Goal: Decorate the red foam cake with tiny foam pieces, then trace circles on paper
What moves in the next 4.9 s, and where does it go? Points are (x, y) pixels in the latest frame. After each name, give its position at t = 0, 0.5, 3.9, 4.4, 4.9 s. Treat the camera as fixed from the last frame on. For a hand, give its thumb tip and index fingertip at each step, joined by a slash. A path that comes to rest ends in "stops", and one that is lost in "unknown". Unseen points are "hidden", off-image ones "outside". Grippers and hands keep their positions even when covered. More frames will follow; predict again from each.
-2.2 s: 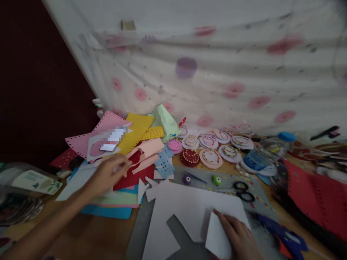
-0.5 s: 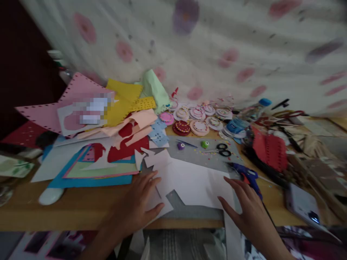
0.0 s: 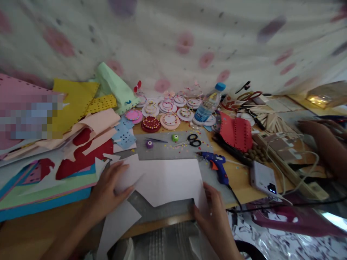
large white paper sheet with cut-out: (165, 181) (166, 187) hidden hidden (179, 175)
small white paper piece: (130, 172) (131, 160) (100, 137) stops
blue hot glue gun with glue stick: (217, 162) (217, 162) (233, 163) (229, 161) (226, 176)
left hand: (129, 182)/(128, 166) (129, 169)/(130, 155) unknown
right hand: (197, 201)/(204, 183) (205, 205)/(216, 184) (239, 173)/(238, 168) (235, 174)/(238, 174) (238, 185)/(247, 181)

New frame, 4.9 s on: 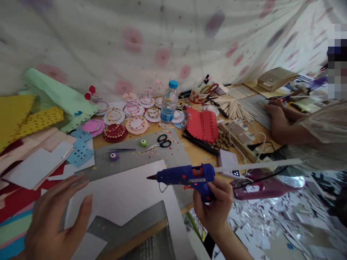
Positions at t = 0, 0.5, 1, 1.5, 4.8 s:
blue hot glue gun with glue stick: (190, 178) (181, 186) (178, 201) (177, 203) (212, 162)
left hand: (93, 198)/(92, 184) (135, 211)/(139, 183) (165, 218)/(163, 204) (165, 221)/(163, 207) (99, 211)/(108, 190)
right hand: (199, 186)/(202, 181) (193, 197)/(193, 196) (179, 216)/(180, 203) (203, 194)/(198, 193) (202, 125)/(203, 127)

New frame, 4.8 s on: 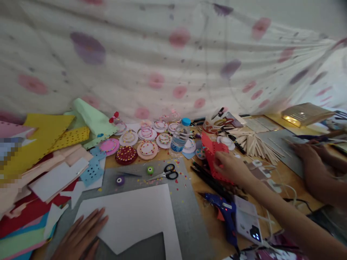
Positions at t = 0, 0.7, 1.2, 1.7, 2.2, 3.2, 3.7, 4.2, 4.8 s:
black marker pen with green end: hidden hidden outside outside outside (135, 240) (114, 230) (118, 205) (25, 213)
black pen cap: hidden hidden outside hidden hidden hidden hidden hidden (24, 243)
red perforated foam piece: (215, 157) (221, 167) stops
left hand: (95, 241)/(109, 220) (95, 245)/(109, 223) outside unknown

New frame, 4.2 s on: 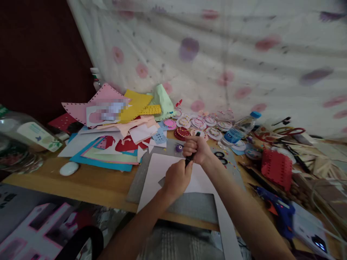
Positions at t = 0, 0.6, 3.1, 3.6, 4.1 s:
black marker pen with green end: (191, 152) (177, 120) (220, 166) (216, 164) (218, 173)
black pen cap: hidden (170, 136) hidden (188, 179) (195, 182)
left hand: (190, 163)/(188, 170) (177, 133)/(173, 145) unknown
right hand: (182, 134)/(193, 143) (177, 96)/(181, 102) (217, 173)/(217, 177) (227, 128)/(232, 159) (246, 140)/(248, 169)

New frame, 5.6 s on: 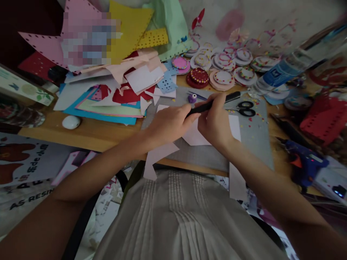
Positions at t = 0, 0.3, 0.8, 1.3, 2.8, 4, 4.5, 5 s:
large white paper sheet with cut-out: (195, 135) (195, 135) (195, 126) (188, 117) (181, 118) (194, 119) (193, 138) (191, 160)
black marker pen with green end: (211, 104) (244, 109) (238, 97) (220, 98) (206, 100) (317, 120) outside outside
left hand: (200, 116)/(192, 123) (188, 113)/(191, 101) (186, 126)/(189, 105) (164, 81)/(172, 89) (148, 75)/(156, 81) (165, 115)/(164, 106) unknown
right hand: (199, 112)/(203, 103) (222, 95)/(236, 100) (219, 88)/(215, 92) (199, 92)/(205, 100) (187, 93)/(193, 102) (301, 106)/(312, 122) unknown

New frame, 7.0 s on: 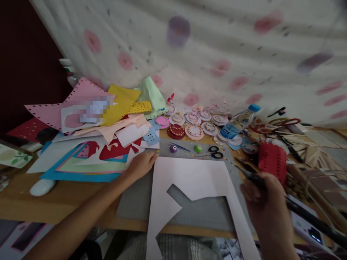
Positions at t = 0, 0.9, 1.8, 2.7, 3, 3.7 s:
large white paper sheet with cut-out: (191, 178) (183, 183) (183, 183) (183, 183) (183, 183) (179, 200)
left hand: (160, 155)/(153, 161) (140, 136)/(138, 145) (139, 135)/(137, 147) (140, 140)/(137, 157) (149, 226)/(136, 250) outside

